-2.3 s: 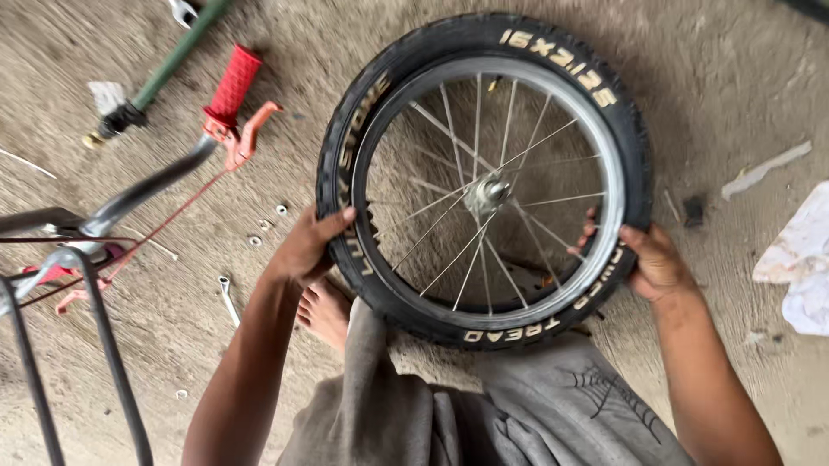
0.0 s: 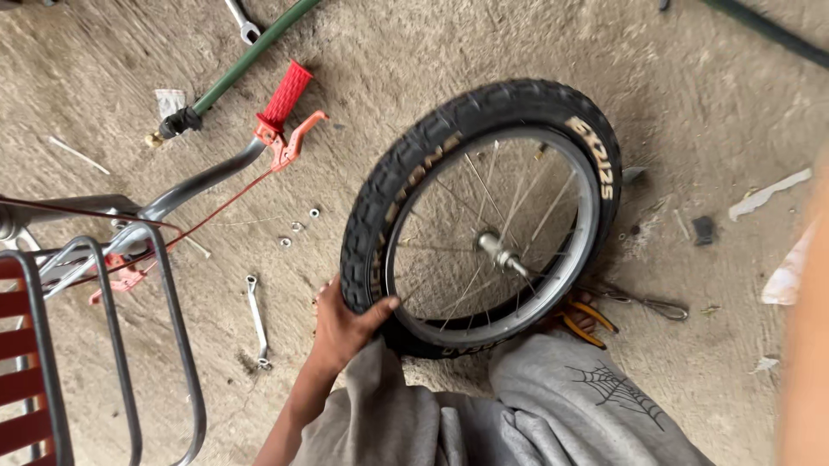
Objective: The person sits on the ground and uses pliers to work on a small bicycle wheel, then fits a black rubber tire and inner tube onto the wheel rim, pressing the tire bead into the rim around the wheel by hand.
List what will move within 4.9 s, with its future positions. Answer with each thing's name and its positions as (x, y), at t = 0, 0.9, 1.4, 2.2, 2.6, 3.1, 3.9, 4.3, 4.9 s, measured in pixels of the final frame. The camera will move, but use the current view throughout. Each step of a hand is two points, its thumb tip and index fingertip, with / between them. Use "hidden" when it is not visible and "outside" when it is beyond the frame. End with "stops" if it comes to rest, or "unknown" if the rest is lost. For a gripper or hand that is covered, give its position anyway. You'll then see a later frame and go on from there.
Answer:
small bicycle wheel with black tire: (483, 223) (514, 261) (511, 257) (500, 324) (502, 321) (571, 328) (522, 256) (550, 187) (632, 150)
left hand: (397, 301)/(371, 273) (401, 316)/(370, 271) (394, 304)/(380, 268) (387, 321)/(378, 280) (393, 317)/(387, 275) (436, 363)/(415, 296) (424, 287)/(448, 230) (449, 253)/(440, 177) (546, 190)/(543, 121)

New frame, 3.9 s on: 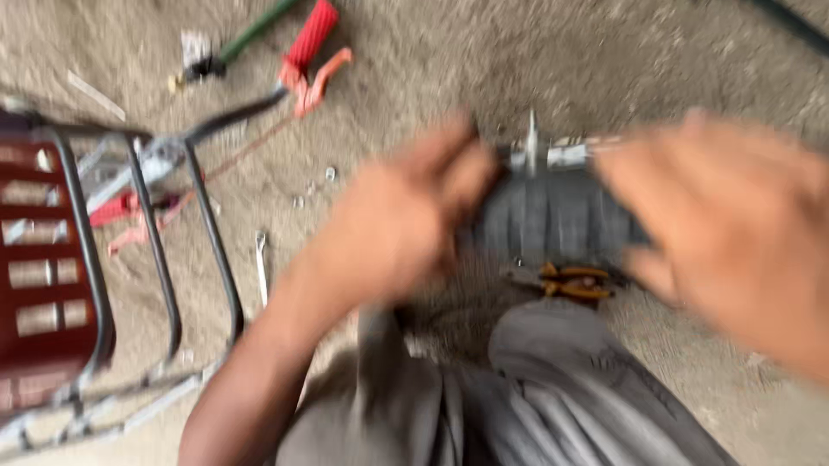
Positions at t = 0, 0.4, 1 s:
small bicycle wheel with black tire: (551, 205) (583, 141) (663, 112)
left hand: (452, 229)/(486, 167) (478, 200)/(479, 119) (577, 145)/(587, 67)
right hand: (636, 271)/(610, 164) (660, 159)/(649, 82) (707, 135)/(727, 50)

